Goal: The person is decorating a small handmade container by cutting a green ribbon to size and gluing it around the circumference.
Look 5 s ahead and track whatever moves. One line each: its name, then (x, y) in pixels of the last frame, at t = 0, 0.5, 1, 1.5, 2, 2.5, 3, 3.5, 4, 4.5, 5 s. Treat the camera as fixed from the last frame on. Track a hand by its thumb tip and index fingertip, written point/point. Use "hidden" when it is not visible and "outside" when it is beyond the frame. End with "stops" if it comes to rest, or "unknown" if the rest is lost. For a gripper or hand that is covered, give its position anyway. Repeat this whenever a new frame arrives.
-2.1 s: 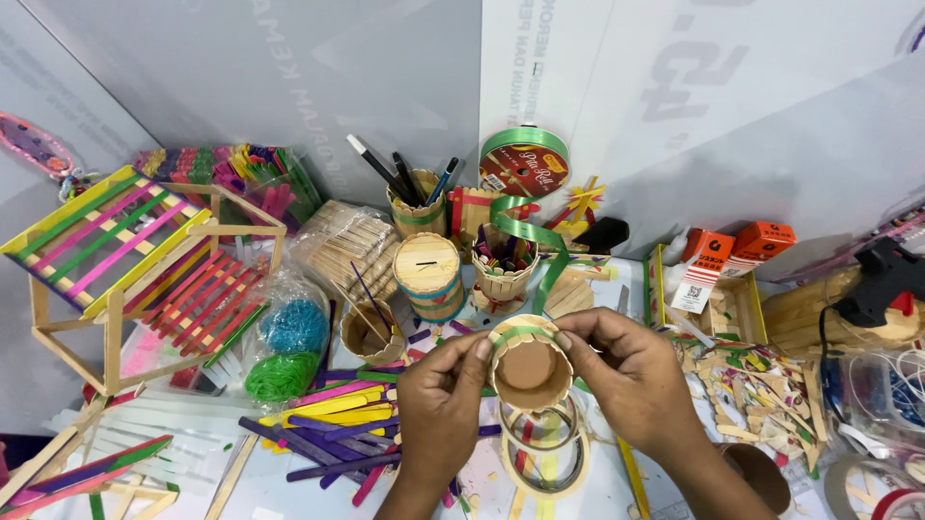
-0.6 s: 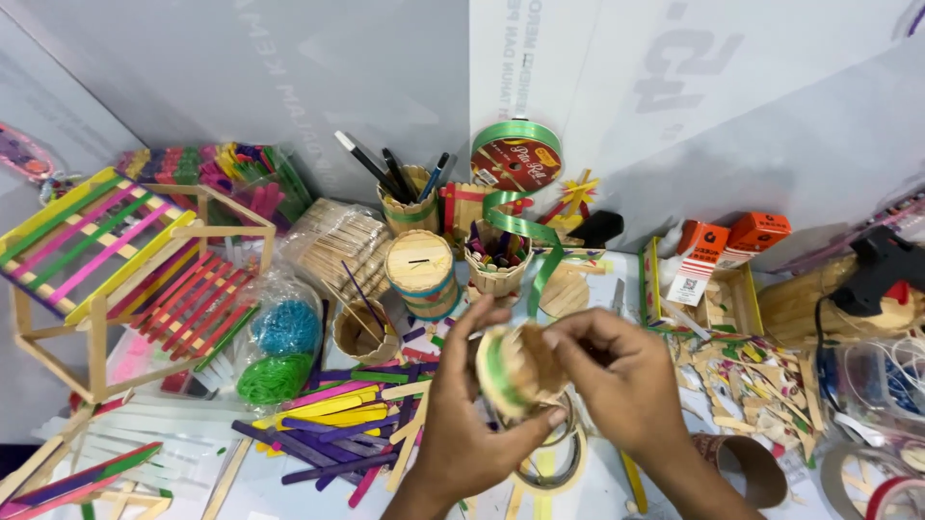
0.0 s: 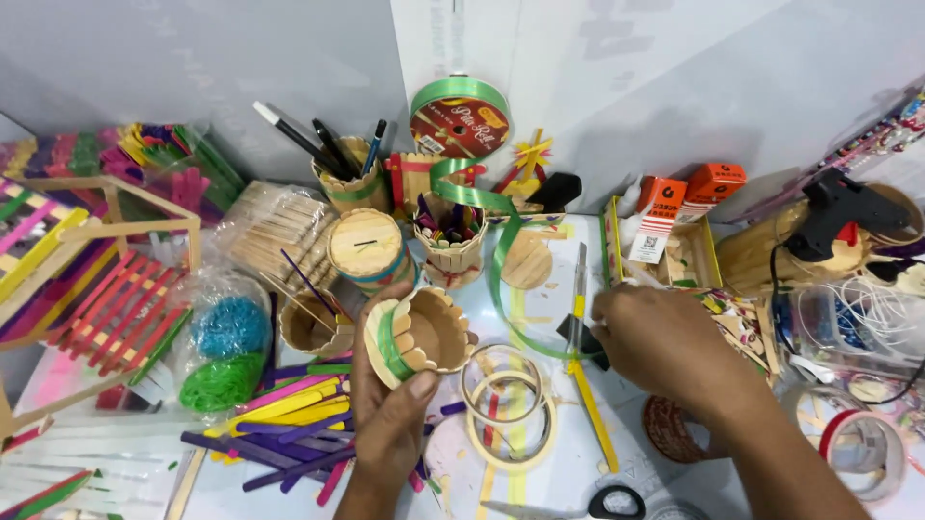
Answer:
popsicle-stick cup with green ribbon band: (415, 337) (436, 348) (409, 358) (435, 358) (430, 356) (419, 360) (422, 358) (422, 355) (420, 358) (416, 388) (418, 392)
folded black sandpaper: (581, 338) (576, 336) (600, 300) (510, 363) (510, 367) (519, 336) (513, 348) (511, 335) (491, 364) (492, 371) (500, 365)
left hand: (428, 377)/(406, 286) (450, 395)/(427, 306) (398, 373)/(422, 292) (409, 350)/(453, 317) (399, 354)/(435, 338) (385, 359)/(423, 314) (381, 334)/(453, 340) (385, 321)/(463, 339) (385, 328)/(457, 337) (398, 396)/(418, 346) (394, 400)/(417, 348)
right hand: (602, 333)/(612, 335) (583, 349)/(594, 339) (606, 315)/(601, 302) (516, 377)/(478, 354) (475, 365)/(503, 361) (512, 364)/(493, 323) (498, 355)/(497, 328) (496, 329)/(509, 324) (507, 383)/(462, 358) (502, 384)/(476, 345) (524, 381)/(487, 343)

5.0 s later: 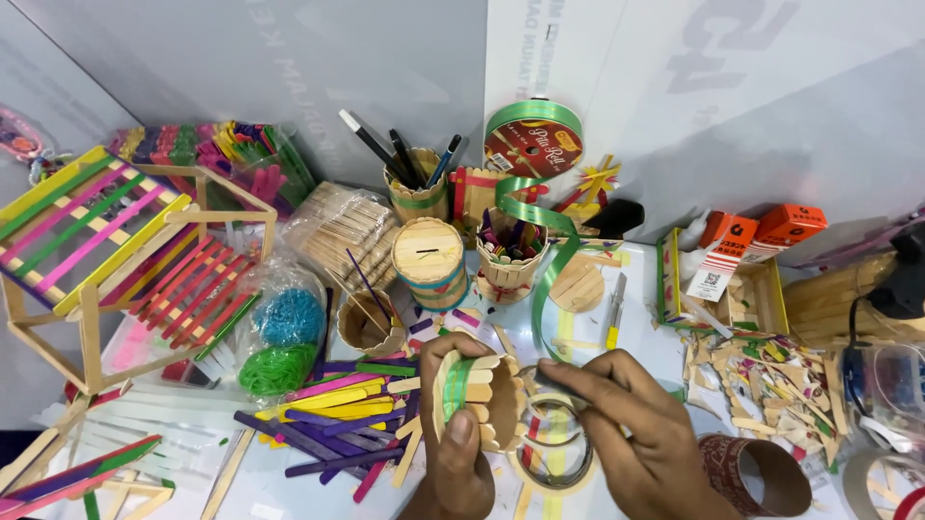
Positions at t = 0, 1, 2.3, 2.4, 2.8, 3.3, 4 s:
popsicle-stick cup with green ribbon band: (480, 400) (476, 407) (486, 388) (485, 389) (492, 391) (490, 392) (492, 381)
folded black sandpaper: (555, 384) (544, 384) (559, 395) (559, 395) (559, 399) (561, 399) (632, 381)
left hand: (461, 406)/(478, 357) (468, 418)/(479, 362) (449, 362)/(531, 375) (444, 360)/(527, 380) (454, 360)/(530, 365) (452, 365)/(531, 366) (456, 379)/(501, 358)
right hand: (578, 404)/(545, 360) (570, 401)/(536, 365) (544, 402)/(555, 367) (542, 403)/(552, 369) (547, 404)/(556, 370) (546, 407)/(557, 371) (632, 387)/(623, 366)

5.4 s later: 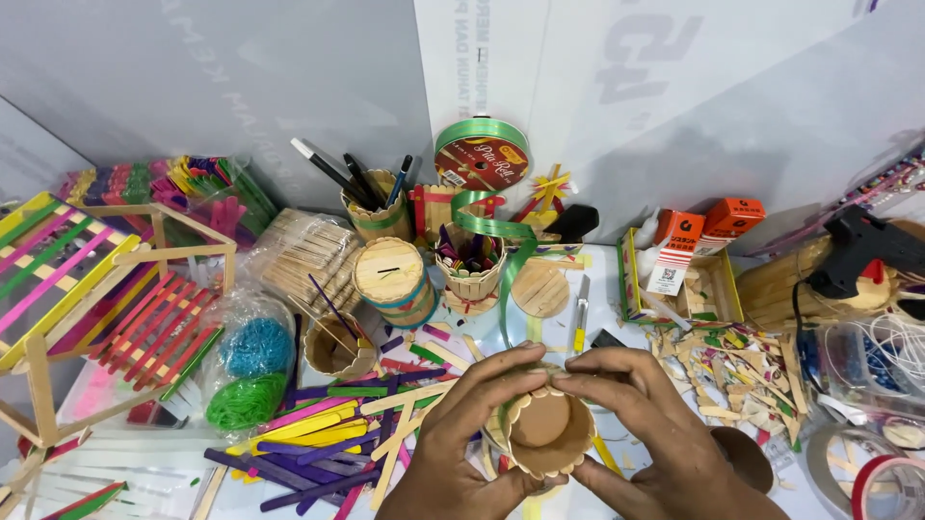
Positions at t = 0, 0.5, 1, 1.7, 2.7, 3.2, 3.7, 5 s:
popsicle-stick cup with green ribbon band: (545, 428) (546, 430) (548, 432) (529, 441) (514, 424) (524, 415) (517, 406) (521, 412)
left hand: (543, 457)/(549, 375) (534, 463)/(543, 390) (583, 487)/(550, 365) (584, 477)/(548, 387) (559, 455)/(527, 356) (569, 467)/(501, 347) (566, 445)/(504, 362) (571, 456)/(507, 371)
right hand: (559, 457)/(559, 378) (569, 456)/(558, 383) (566, 462)/(558, 372) (569, 451)/(552, 356) (528, 471)/(539, 382) (522, 471)/(546, 369) (616, 356)/(625, 306) (646, 267)/(667, 264)

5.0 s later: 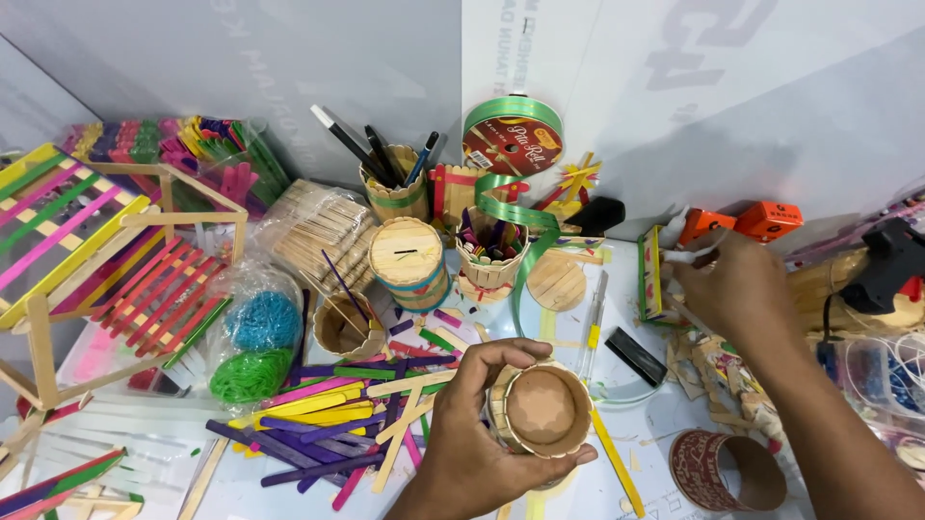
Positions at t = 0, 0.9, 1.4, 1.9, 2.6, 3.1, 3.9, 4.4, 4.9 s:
popsicle-stick cup with green ribbon band: (541, 409) (541, 395) stops
white glue bottle with long nozzle: (685, 259) (727, 277) (655, 332) (647, 333) stops
left hand: (590, 457)/(527, 364) (592, 440)/(529, 348) (581, 420)/(519, 339) (581, 421)/(519, 340) (584, 423)/(521, 344) stops
right hand: (669, 266)/(691, 265) (746, 261)/(726, 215) (661, 349)/(650, 315) (665, 339)/(642, 312) (668, 335)/(642, 315) (683, 332)/(645, 319) (681, 333)/(645, 318) (682, 331)/(645, 318) (691, 328)/(648, 320)

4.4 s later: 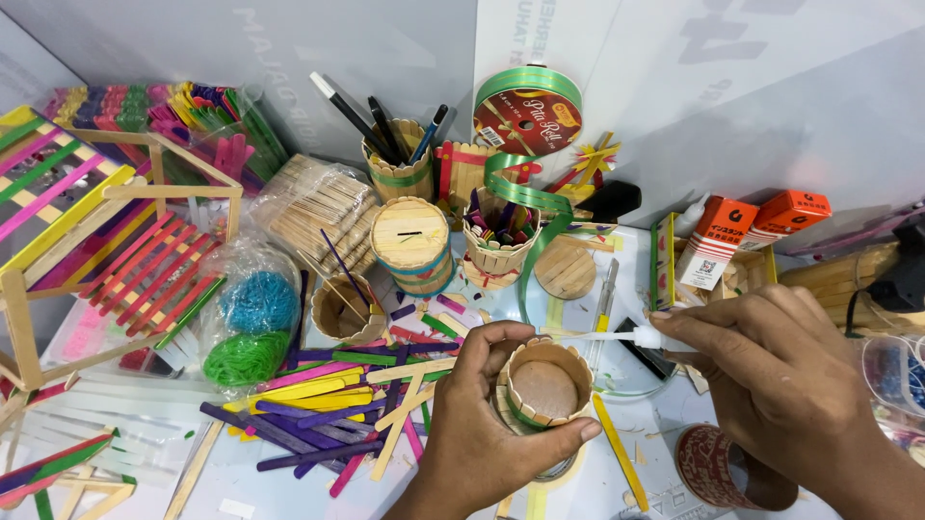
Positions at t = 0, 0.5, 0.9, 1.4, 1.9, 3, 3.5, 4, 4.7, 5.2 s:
popsicle-stick cup with green ribbon band: (545, 386) (545, 386) (546, 386) (549, 393) (554, 399) (529, 395) (530, 394) (529, 393) (554, 411) (565, 415)
white glue bottle with long nozzle: (661, 338) (661, 338) (686, 337) (755, 337) (692, 358) (572, 369) (564, 369) (563, 368) (670, 356) (625, 358)
left hand: (593, 428)/(529, 338) (595, 429)/(530, 339) (593, 427)/(529, 348) (594, 436)/(537, 348) (592, 434)/(542, 352) (564, 421)/(533, 349) (570, 403)/(526, 347) (568, 408)/(526, 346) (599, 448)/(542, 361) (614, 464)/(540, 322)
right hand: (702, 330)/(662, 315) (711, 327)/(665, 317) (705, 345)/(687, 317) (759, 367)/(767, 317) (680, 390)/(696, 343) (562, 387)/(598, 360) (555, 385)/(595, 362) (551, 385)/(596, 363) (665, 367)/(696, 331) (622, 381)/(614, 330)

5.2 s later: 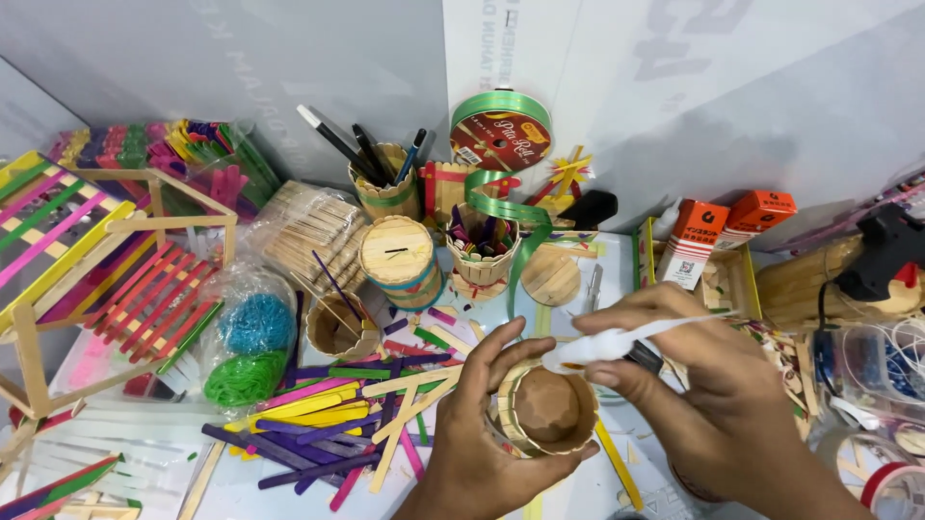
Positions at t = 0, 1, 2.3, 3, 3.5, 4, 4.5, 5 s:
popsicle-stick cup with green ribbon band: (546, 409) (547, 408) (532, 397) stops
white glue bottle with long nozzle: (596, 350) (602, 322) (663, 329) (640, 336) (635, 335) (635, 347) stops
left hand: (594, 452)/(520, 322) (594, 456)/(540, 361) (585, 431)/(521, 357) (579, 424)/(513, 351) stops
right hand: (594, 371)/(584, 324) (601, 343)/(592, 311) (670, 345)/(659, 314) (680, 338)/(636, 318) (677, 335)/(634, 320) (687, 348)/(640, 331) stops

